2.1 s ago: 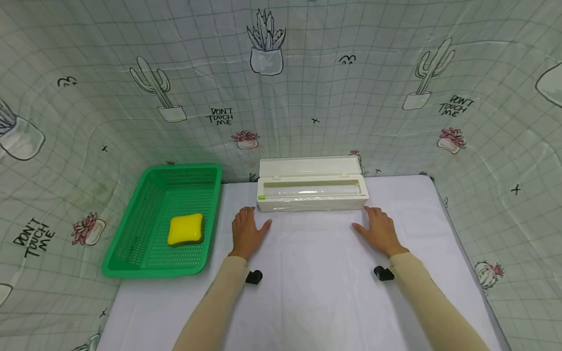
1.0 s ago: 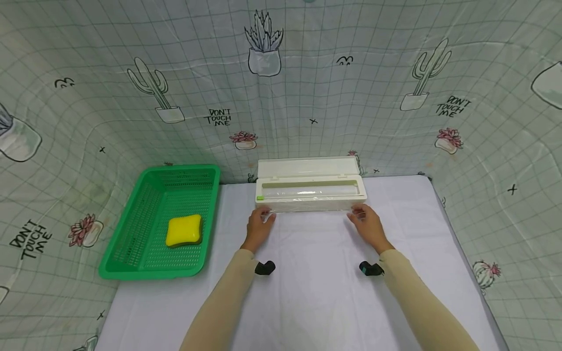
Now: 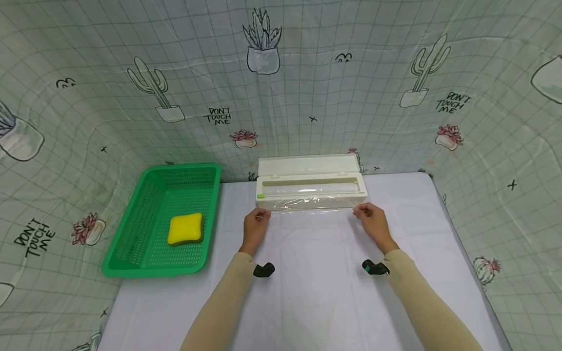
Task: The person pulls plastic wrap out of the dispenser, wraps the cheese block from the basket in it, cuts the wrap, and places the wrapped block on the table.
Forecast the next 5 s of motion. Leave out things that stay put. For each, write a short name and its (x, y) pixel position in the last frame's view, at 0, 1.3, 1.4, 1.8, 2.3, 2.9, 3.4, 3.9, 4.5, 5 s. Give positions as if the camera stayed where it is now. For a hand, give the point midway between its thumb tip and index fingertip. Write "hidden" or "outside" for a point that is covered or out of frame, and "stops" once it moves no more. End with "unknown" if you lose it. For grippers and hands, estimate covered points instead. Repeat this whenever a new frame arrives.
clear plastic wrap sheet: (311, 203) (311, 196) (311, 195) (312, 193) (311, 192) (312, 190) (311, 188) (311, 185) (310, 183) (310, 180)
left hand: (272, 212) (268, 198) (269, 197) (268, 194) (266, 192) (264, 189) (262, 186) (260, 182) (258, 176) (255, 172)
right hand: (356, 208) (359, 196) (360, 195) (360, 192) (361, 188) (363, 185) (364, 181) (365, 178) (367, 173) (369, 167)

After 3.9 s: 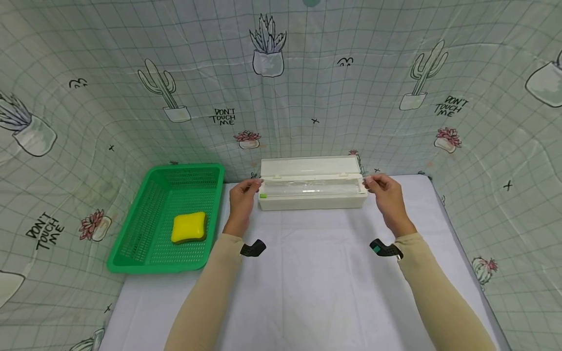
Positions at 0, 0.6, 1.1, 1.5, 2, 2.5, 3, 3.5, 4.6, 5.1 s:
clear plastic wrap sheet: (313, 185) (312, 182) (312, 180) (313, 177) (313, 176) (313, 173) (313, 171) (313, 169) (314, 165) (313, 162)
left hand: (263, 181) (262, 176) (259, 172) (258, 168) (256, 165) (254, 160) (252, 156) (250, 152) (246, 143) (243, 141)
right hand: (366, 179) (367, 173) (370, 167) (371, 164) (374, 161) (376, 157) (378, 151) (380, 146) (388, 137) (388, 134)

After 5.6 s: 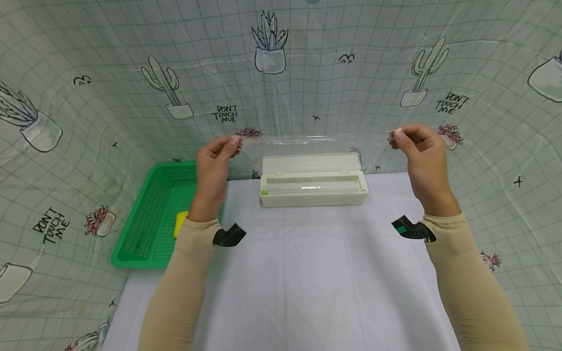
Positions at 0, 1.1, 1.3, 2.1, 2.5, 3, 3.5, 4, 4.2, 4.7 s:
clear plastic wrap sheet: (314, 162) (315, 198) (316, 210) (313, 243) (313, 248) (316, 252) (318, 255) stops
left hand: (244, 141) (258, 211) (263, 232) (269, 285) (267, 294) (271, 308) (276, 322) (276, 325) (276, 324) (267, 305)
right hand: (394, 135) (379, 210) (375, 226) (369, 291) (370, 300) (378, 312) stops

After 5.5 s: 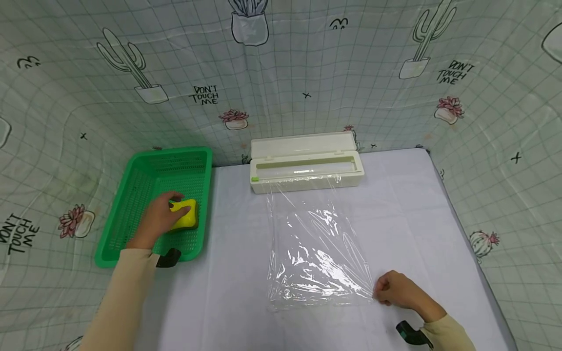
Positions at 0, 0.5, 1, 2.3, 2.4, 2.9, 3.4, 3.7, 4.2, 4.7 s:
yellow cheese block: (182, 214) (183, 214) (185, 214) (223, 193) (240, 197) (299, 222) (313, 234) (316, 238) (319, 243) (321, 248)
left hand: (191, 204) (187, 210) (188, 214) (224, 193) (241, 197) (297, 220) (311, 232) (315, 235) (318, 240) (320, 244)

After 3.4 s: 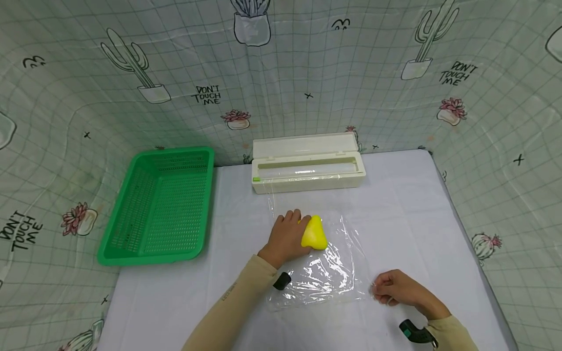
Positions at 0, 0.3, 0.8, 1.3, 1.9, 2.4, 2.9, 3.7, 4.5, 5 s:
clear plastic wrap sheet: (313, 253) (313, 253) (313, 253) (313, 253) (313, 253) (313, 253) (313, 253) (313, 253) (308, 229) (310, 227)
yellow cheese block: (313, 234) (317, 238) (320, 243) (322, 248) (324, 250) (322, 252) (316, 252) stops
left hand: (312, 232) (316, 235) (319, 241) (320, 244) (322, 248) (321, 249) (312, 249) (278, 303) (276, 274) (277, 252)

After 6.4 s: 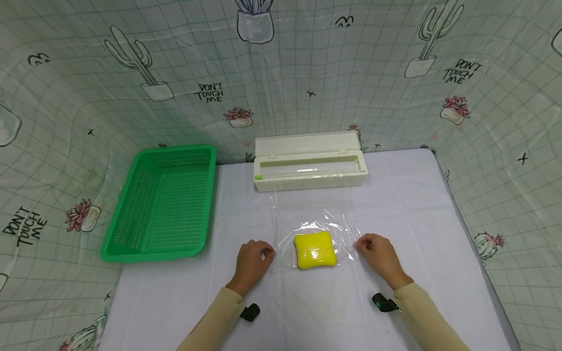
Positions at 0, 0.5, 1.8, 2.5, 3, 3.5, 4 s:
clear plastic wrap sheet: (313, 223) (313, 223) (314, 222) (313, 219) (312, 215) (311, 209) (310, 202)
yellow cheese block: (315, 250) (315, 250) (316, 251) (315, 247) (315, 245) (314, 238) (313, 223)
left hand: (276, 251) (277, 253) (311, 261) (309, 252) (309, 248) (305, 237) (303, 224)
right hand: (358, 245) (360, 245) (331, 259) (328, 252) (329, 243) (327, 234) (327, 219)

